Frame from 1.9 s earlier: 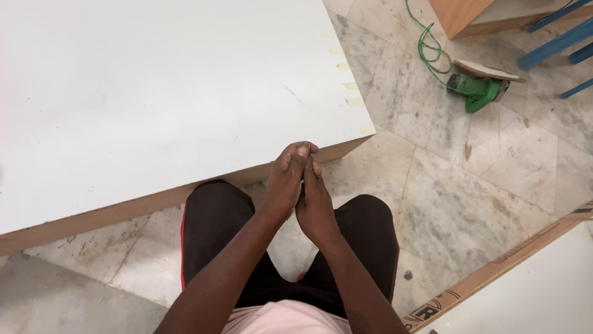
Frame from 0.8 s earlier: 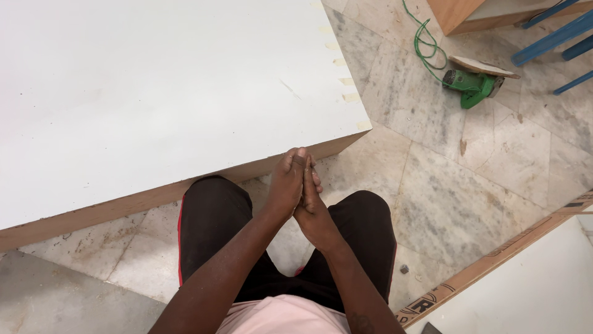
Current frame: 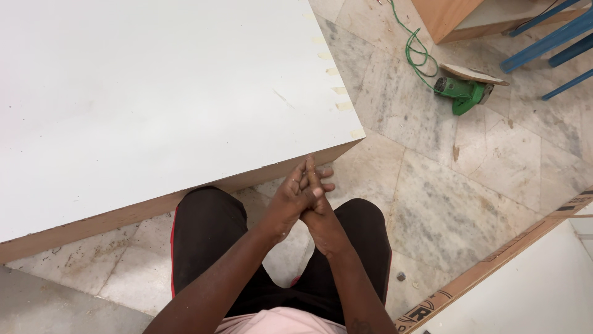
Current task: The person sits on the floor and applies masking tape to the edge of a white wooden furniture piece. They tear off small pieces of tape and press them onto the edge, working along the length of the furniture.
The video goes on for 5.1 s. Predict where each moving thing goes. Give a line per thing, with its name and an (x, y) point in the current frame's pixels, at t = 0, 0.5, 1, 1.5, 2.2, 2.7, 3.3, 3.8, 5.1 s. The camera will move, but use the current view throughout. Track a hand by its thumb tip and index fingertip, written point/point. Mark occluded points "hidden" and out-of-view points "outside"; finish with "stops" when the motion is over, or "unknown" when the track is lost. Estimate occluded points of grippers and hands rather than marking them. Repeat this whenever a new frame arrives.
left hand: (319, 185)/(314, 160) (304, 166)/(311, 183) (314, 199)/(326, 167) (312, 204)/(335, 178) (305, 197)/(323, 179) (311, 186)/(321, 174) (311, 176)/(314, 167) (318, 183)/(318, 174) (312, 176)/(310, 185)
right hand: (295, 206)/(312, 162) (291, 212)/(299, 176) (331, 163)/(321, 160) (343, 161)/(331, 174) (328, 178)/(325, 176) (342, 174)/(333, 183) (330, 173)/(323, 172) (325, 176)/(330, 162) (321, 187)/(317, 158)

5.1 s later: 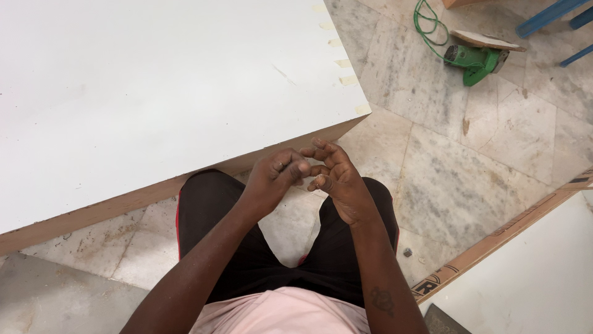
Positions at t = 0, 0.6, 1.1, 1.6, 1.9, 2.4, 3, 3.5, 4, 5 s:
left hand: (308, 163)/(307, 172) (315, 171)/(309, 173) (312, 177)/(315, 172) (313, 183)/(309, 177) (293, 150)/(297, 158) (306, 164)/(303, 176) (310, 163)/(313, 137) (253, 148)/(288, 133) (303, 190)/(298, 145) (269, 173)/(320, 155)
right hand: (317, 174)/(313, 142) (315, 173)/(319, 139) (321, 177)/(320, 136) (319, 181)/(317, 140) (311, 194)/(306, 143) (302, 176)/(320, 139) (316, 155)/(303, 153) (325, 148)/(327, 134) (327, 143)/(311, 145) (314, 158)/(309, 144)

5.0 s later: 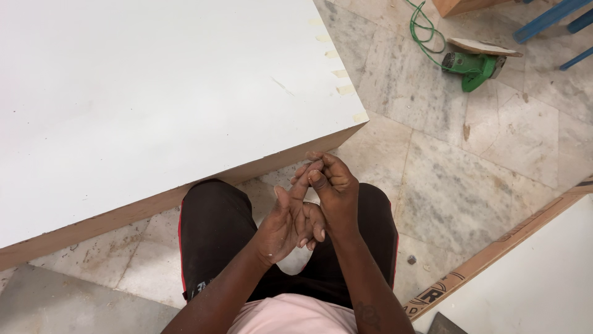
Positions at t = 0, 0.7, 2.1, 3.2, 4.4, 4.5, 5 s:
left hand: (270, 186)/(320, 165) (305, 218)/(326, 180) (300, 210)/(315, 179) (308, 182)/(306, 169) (299, 161)/(291, 170) (289, 156)/(288, 163) (302, 175)/(302, 173)
right hand: (313, 169)/(309, 155) (335, 158)/(318, 170) (326, 174)/(322, 178) (317, 177)/(313, 170) (306, 193)/(297, 160) (302, 199)/(298, 161) (318, 189)/(316, 149)

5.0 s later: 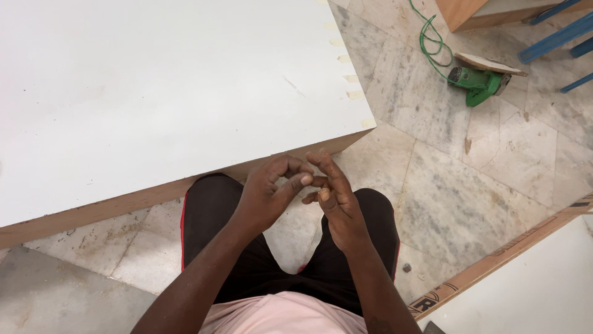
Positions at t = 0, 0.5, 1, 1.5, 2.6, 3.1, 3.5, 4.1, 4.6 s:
roll of cream masking tape: hidden hidden hidden hidden hidden hidden hidden outside (254, 139)
left hand: (309, 177)/(308, 174) (315, 201)/(312, 195) (310, 186)/(307, 192) (311, 196)/(311, 195) (297, 170)/(305, 165) (176, 146)/(141, 111) unknown
right hand: (323, 191)/(323, 153) (312, 199)/(329, 148) (310, 197)/(327, 148) (313, 200)/(325, 150) (306, 169)/(300, 161) (292, 164)/(307, 131) (354, 154)/(374, 141) (292, 186)/(293, 180) (266, 185)/(271, 150)

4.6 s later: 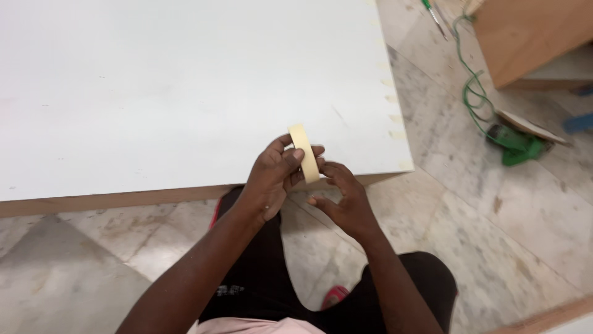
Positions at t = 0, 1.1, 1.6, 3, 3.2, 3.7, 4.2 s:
roll of cream masking tape: (304, 154) (356, 167) (352, 169) (358, 163) (351, 179) (361, 194) (358, 192)
left hand: (299, 147)/(300, 137) (357, 185)/(353, 164) (344, 154)/(353, 151) (355, 165)/(345, 149) (351, 168)/(345, 166) (367, 157)/(362, 157) (364, 153)/(360, 151)
right hand: (307, 198)/(316, 166) (380, 170)/(370, 179) (363, 182)/(360, 170) (341, 177)/(350, 171) (340, 185)/(347, 186) (367, 179)/(366, 179) (367, 175)/(362, 174)

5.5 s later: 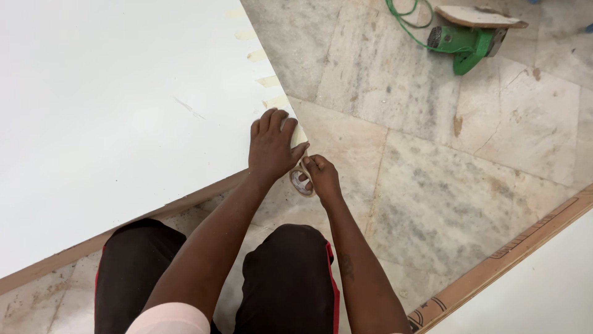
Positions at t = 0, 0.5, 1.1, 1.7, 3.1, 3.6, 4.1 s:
roll of cream masking tape: (302, 180) (296, 176) (313, 184) (301, 180) (297, 180) (289, 184) (338, 165)
left hand: (305, 146)/(293, 123) (301, 149)/(291, 129) (294, 157)/(290, 127) (283, 138)/(276, 139) (297, 152)/(282, 115) (292, 149)/(282, 115) (293, 155)/(286, 124)
right hand: (304, 158)/(299, 164) (300, 156)/(293, 159) (308, 175)/(310, 162) (294, 164)/(301, 151) (293, 159)/(295, 157) (293, 166)/(288, 164) (333, 154)/(336, 142)

